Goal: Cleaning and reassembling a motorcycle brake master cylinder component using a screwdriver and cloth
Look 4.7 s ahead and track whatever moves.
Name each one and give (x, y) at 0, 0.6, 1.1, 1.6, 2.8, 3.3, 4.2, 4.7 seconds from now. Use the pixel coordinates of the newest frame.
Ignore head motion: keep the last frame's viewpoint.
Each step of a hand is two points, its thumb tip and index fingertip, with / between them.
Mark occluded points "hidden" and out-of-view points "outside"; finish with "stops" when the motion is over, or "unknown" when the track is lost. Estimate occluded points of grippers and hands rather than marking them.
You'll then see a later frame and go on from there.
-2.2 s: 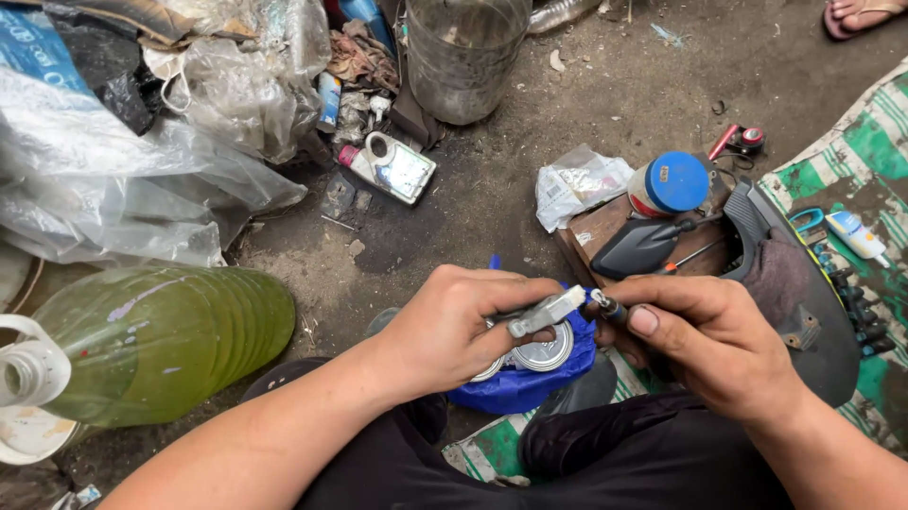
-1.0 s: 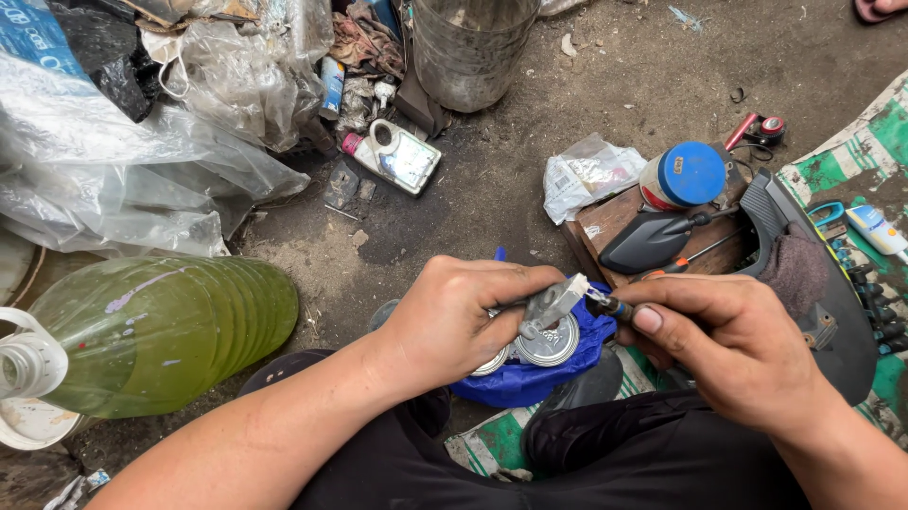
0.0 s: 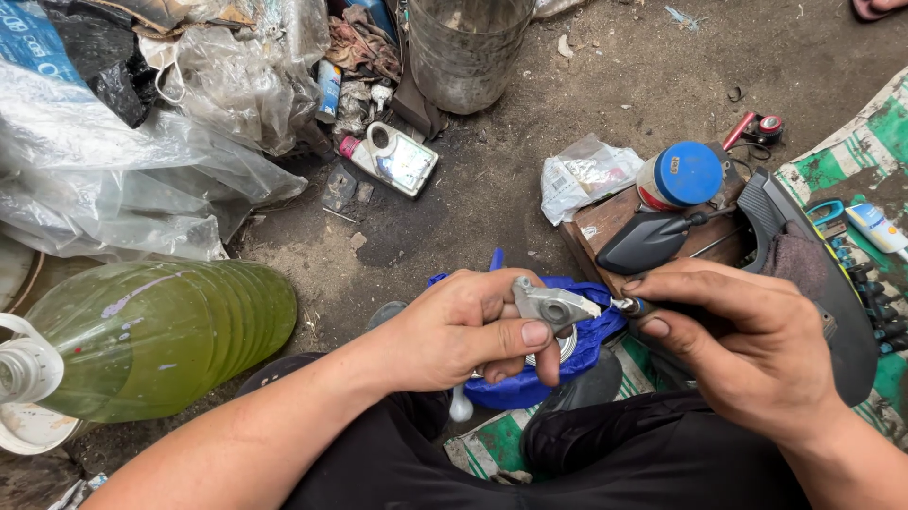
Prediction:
silver metal brake lever: (539, 306) (533, 282) (533, 285) (532, 285) (540, 297) (539, 296) (538, 326) (537, 335)
black screwdriver with blue collar: (640, 307) (610, 317) (597, 309) (607, 305) (609, 306) (610, 302) (606, 332) (606, 345)
left hand: (542, 332)/(544, 338) (547, 314)/(561, 288) (546, 317)/(562, 288) (538, 316)/(558, 280) (530, 320)/(560, 278) (527, 319)/(557, 277) (521, 344)/(531, 355) (522, 361)/(527, 357)
right hand: (649, 329)/(636, 297) (609, 330)/(608, 292) (599, 335)/(598, 297) (611, 334)/(611, 299) (610, 335)/(611, 304) (615, 329)/(615, 298) (622, 346)/(605, 316) (622, 357)/(602, 329)

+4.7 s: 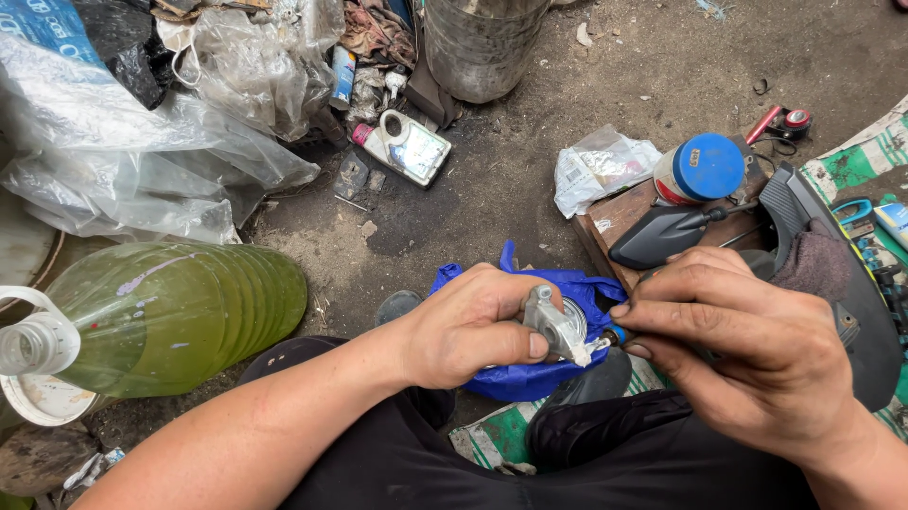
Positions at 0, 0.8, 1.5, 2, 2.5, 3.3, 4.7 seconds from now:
silver metal brake lever: (550, 324) (545, 334) (535, 332) (531, 338) (532, 343) (539, 335) (544, 340)
black screwdriver with blue collar: (621, 336) (611, 347) (631, 340) (610, 354) (609, 350) (642, 310) (638, 333)
left hand: (535, 350)/(540, 347) (532, 365)/(543, 355) (524, 365)/(541, 347) (523, 371)/(543, 347) (521, 371)/(546, 351) (524, 353)/(558, 308) (527, 338)/(550, 305)
right hand: (637, 348)/(618, 319) (623, 365)/(605, 338) (644, 362)/(629, 327) (623, 374)/(603, 347) (618, 371)/(601, 342) (647, 332)/(632, 296) (638, 365)/(641, 327)

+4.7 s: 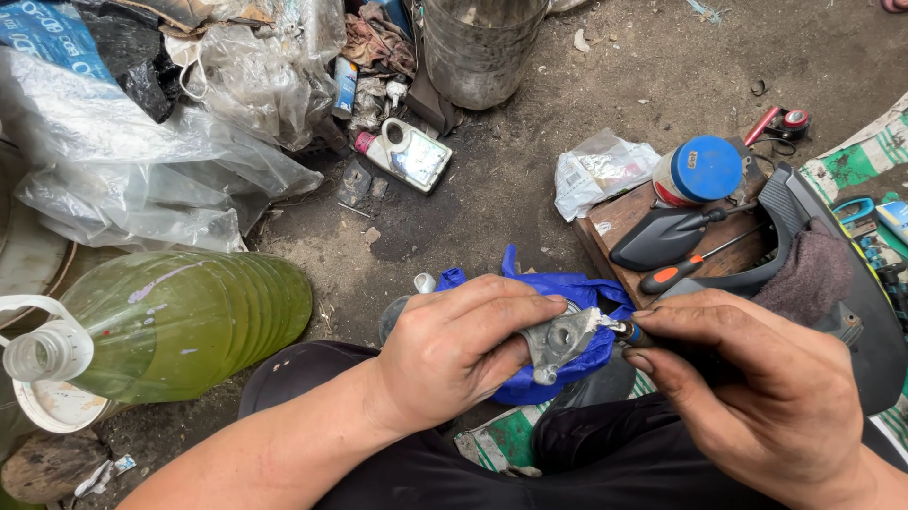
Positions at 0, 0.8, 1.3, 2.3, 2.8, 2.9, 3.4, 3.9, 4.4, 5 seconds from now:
silver metal brake lever: (548, 341) (545, 337) (548, 342) (547, 342) (549, 348) (550, 349) (537, 339) (529, 337) (542, 305) (525, 286)
black screwdriver with blue collar: (641, 334) (632, 334) (638, 338) (628, 340) (624, 337) (622, 336) (625, 318) (626, 326) (643, 318) (644, 329)
left hand: (532, 340)/(554, 307) (531, 342)/(553, 304) (531, 346)/(553, 309) (533, 345)/(553, 311) (538, 358)/(559, 317) (537, 355)/(558, 318) (531, 335)/(540, 309) (532, 354)/(559, 320) (530, 325)/(558, 271) (542, 318)/(518, 250)
right hand: (642, 366)/(644, 329) (630, 363)/(635, 329) (639, 366)/(642, 329) (646, 363)/(623, 339) (634, 359)/(618, 334) (633, 360)/(618, 332) (632, 346)/(619, 317) (636, 353)/(622, 321) (658, 346)/(642, 318) (653, 357)/(645, 320)

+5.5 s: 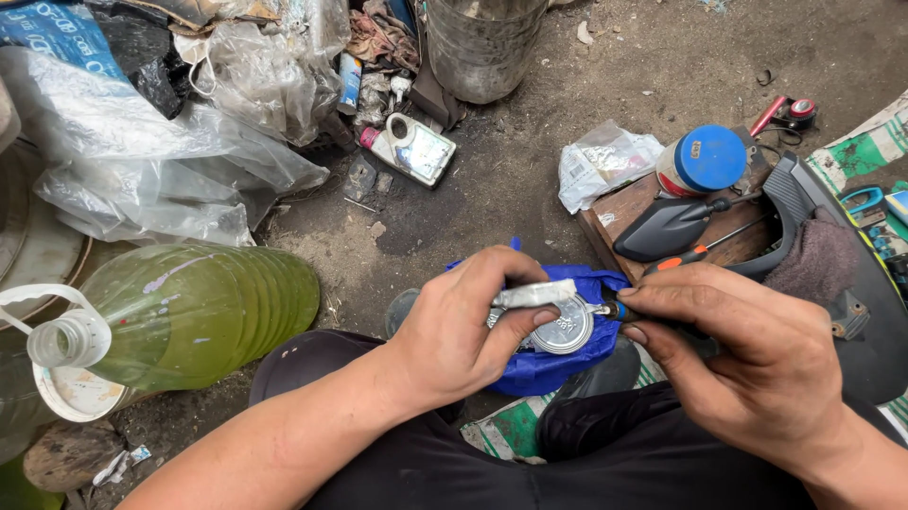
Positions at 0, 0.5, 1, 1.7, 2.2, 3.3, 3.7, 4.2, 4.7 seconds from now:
silver metal brake lever: (529, 296) (534, 313) (541, 326) (542, 332) (536, 325) (498, 273) (482, 298) (518, 286) (531, 330)
black screwdriver with blue collar: (629, 312) (631, 320) (634, 325) (633, 331) (645, 325) (721, 275) (669, 287) (628, 281) (626, 297)
left hand: (541, 315)/(537, 283) (539, 327)/(539, 299) (548, 337)/(548, 309) (560, 355)/(549, 323) (544, 343)/(543, 312) (503, 294)/(513, 292) (488, 272)/(508, 277) (523, 302)/(536, 257) (522, 348)/(564, 321)
right hand: (637, 334)/(628, 301) (639, 338)/(632, 304) (645, 348)/(632, 312) (646, 352)/(626, 315) (659, 348)/(641, 312) (682, 284)/(657, 271) (669, 314)/(621, 263) (630, 305)/(618, 269) (630, 324)/(612, 289)

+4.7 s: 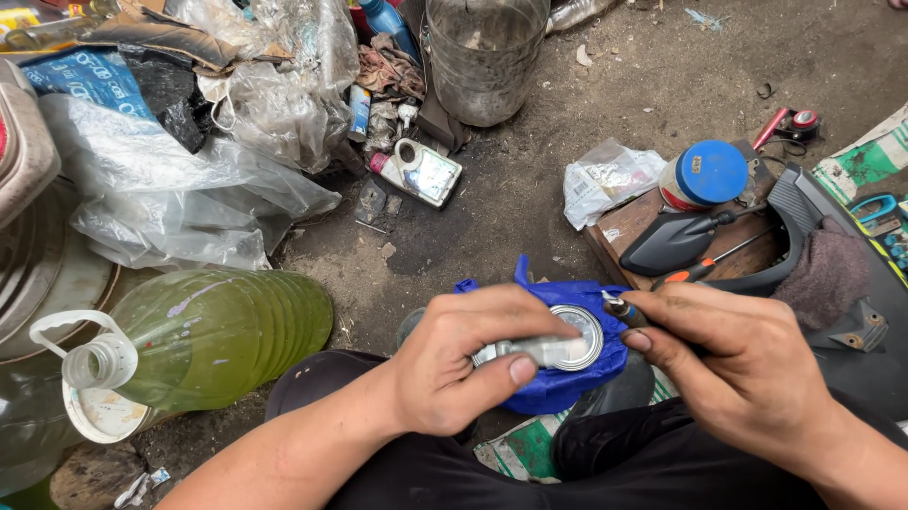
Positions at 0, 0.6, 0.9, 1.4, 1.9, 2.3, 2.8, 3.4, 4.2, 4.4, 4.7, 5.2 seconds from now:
silver metal brake lever: (536, 350) (558, 476) (550, 399) (538, 375) (546, 386) (552, 383) (554, 382) (553, 385) (555, 388) (554, 388) (552, 383) (551, 378)
black screwdriver with blue collar: (631, 315) (654, 316) (658, 403) (620, 390) (613, 391) (624, 389) (616, 391) (620, 381) (614, 392) (612, 383) (619, 380) (612, 385)
left hand: (528, 368)/(569, 340) (546, 491)/(592, 496) (531, 395)/(565, 410) (526, 360)/(547, 382) (531, 376)/(549, 393) (536, 372)/(550, 390) (539, 371)/(551, 387) (539, 375)/(548, 389) (540, 380)/(550, 393) (540, 379)/(550, 393) (537, 375)/(550, 387) (532, 377)/(550, 382)
right hand: (637, 342)/(618, 307) (659, 343)/(639, 303) (673, 418)/(624, 382) (639, 400)/(599, 366) (633, 403)/(589, 370) (638, 395)/(599, 362) (633, 390)/(597, 363) (638, 387)/(598, 353) (631, 397)/(590, 366) (628, 388)/(592, 357) (626, 395)/(595, 358) (623, 400)/(588, 374)

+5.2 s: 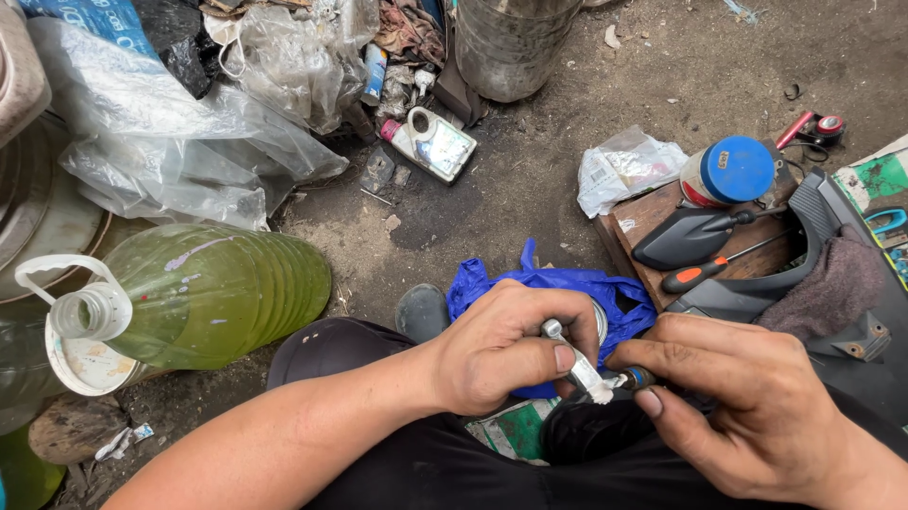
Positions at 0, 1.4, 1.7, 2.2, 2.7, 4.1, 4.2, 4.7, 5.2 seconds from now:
silver metal brake lever: (579, 367) (555, 341) (555, 332) (569, 336) (556, 309) (562, 318) (562, 318) (567, 302) (547, 321)
black screwdriver with blue collar: (637, 378) (687, 316) (683, 319) (677, 323) (682, 313) (632, 314) (636, 324) (655, 318) (649, 298)
left hand: (560, 364)/(577, 371) (551, 361)/(567, 330) (559, 363)/(569, 318) (587, 399)/(568, 324) (575, 337)/(561, 291) (563, 351)/(562, 300) (570, 350)/(562, 296) (554, 315)/(566, 307) (543, 268)/(563, 297)
right hand: (647, 394)/(613, 366) (693, 335)/(672, 298) (689, 340)/(665, 307) (682, 345)/(661, 315) (686, 331)/(664, 284) (640, 328)/(634, 281) (642, 341)/(632, 293) (671, 336)/(631, 339) (642, 335)/(634, 303)

